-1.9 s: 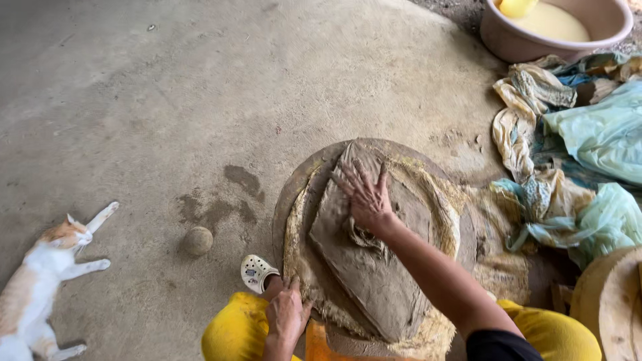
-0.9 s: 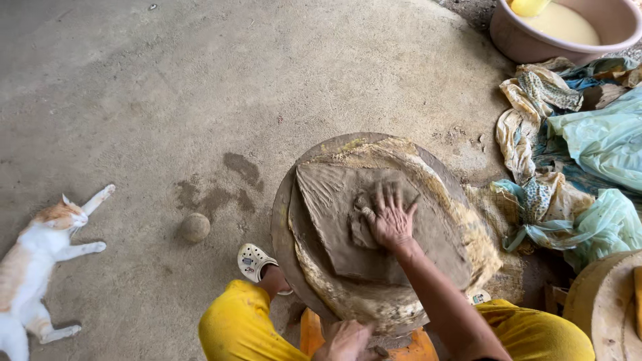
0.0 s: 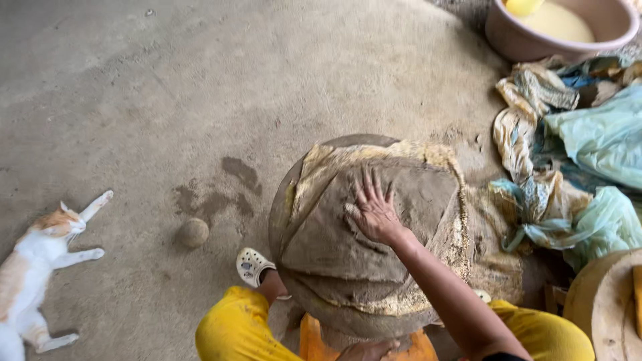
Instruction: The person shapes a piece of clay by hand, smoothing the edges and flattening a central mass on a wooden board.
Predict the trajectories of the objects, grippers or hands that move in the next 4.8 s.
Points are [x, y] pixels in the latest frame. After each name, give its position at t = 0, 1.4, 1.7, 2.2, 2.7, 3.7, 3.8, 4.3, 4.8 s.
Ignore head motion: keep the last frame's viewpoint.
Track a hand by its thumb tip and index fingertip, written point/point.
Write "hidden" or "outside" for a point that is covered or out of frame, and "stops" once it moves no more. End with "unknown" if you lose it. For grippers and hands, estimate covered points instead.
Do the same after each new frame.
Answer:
yellowish woven sack sheet: [376, 226] [369, 213] stops
left hand: [372, 331]/[365, 326] [296, 245]/[271, 244] [298, 246]/[273, 245] [300, 248]/[276, 248] [294, 246]/[270, 244] [296, 245]/[272, 242] stops
right hand: [349, 197]/[362, 167] [368, 207]/[361, 198] [374, 243]/[366, 239] [356, 246]/[353, 221] [341, 214]/[348, 206] [352, 243]/[345, 229] [353, 263]/[345, 251] [382, 201]/[374, 192] [388, 241]/[386, 243]

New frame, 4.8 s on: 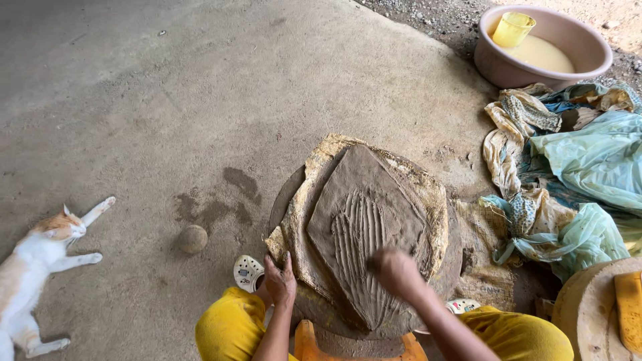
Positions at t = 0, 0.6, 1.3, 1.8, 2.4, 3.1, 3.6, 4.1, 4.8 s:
left hand: [288, 255]/[264, 255] [281, 255]/[266, 252] [277, 254]/[263, 250] [281, 250]/[264, 248] [275, 254]/[264, 244] [277, 248]/[260, 247] [284, 248]/[261, 250] [287, 263]/[265, 267] [287, 265]/[262, 269]
right hand: [378, 253]/[376, 256] [389, 238]/[375, 225] [402, 226]/[391, 213] [398, 233]/[406, 203] [366, 161]/[373, 151] [346, 215]/[359, 192] [351, 250]/[366, 222] [355, 256]/[364, 225] [365, 248]/[376, 213]

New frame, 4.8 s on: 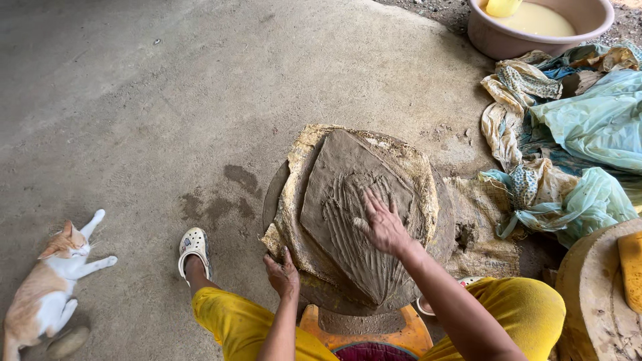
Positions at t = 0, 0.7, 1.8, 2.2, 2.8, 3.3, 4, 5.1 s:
left hand: [286, 249]/[264, 254] [285, 243]/[267, 247] [282, 231]/[261, 231] [281, 225]/[266, 224] [282, 222]/[264, 223] [276, 223]/[267, 223] [281, 228]/[262, 229] [285, 244]/[262, 251]
right hand: [353, 222]/[363, 190] [327, 242]/[331, 212] [351, 238]/[338, 216] [356, 179]/[354, 156] [376, 214]/[371, 199] [388, 181]/[374, 161] [397, 184]/[379, 161] [407, 222]/[407, 217]

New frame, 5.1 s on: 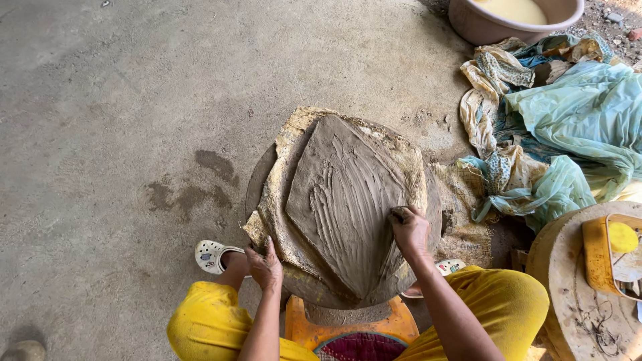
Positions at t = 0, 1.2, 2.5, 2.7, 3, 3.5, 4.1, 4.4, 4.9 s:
diamond-shaped clay slab: [346, 205] [345, 200] [342, 194] [336, 195] [339, 198] [341, 206] stops
yellowish woven sack sheet: [341, 201] [344, 200] [335, 202] [333, 205] [338, 210] [341, 217] [345, 223] [344, 217] [344, 217]
left hand: [269, 238]/[245, 245] [258, 220]/[246, 217] [289, 262]/[266, 273] [266, 261]/[246, 271] [237, 215]/[226, 216] [252, 232]/[250, 231] [256, 231]/[255, 244] [258, 237]/[256, 239] [261, 239]/[257, 242]
right hand: [394, 215]/[395, 210] [331, 178]/[312, 155] [409, 218]/[408, 215] [418, 200]/[409, 192] [410, 184]/[409, 176] [379, 221]/[377, 202] [370, 192]/[365, 176] [386, 252]/[380, 234] [355, 188]/[354, 171]

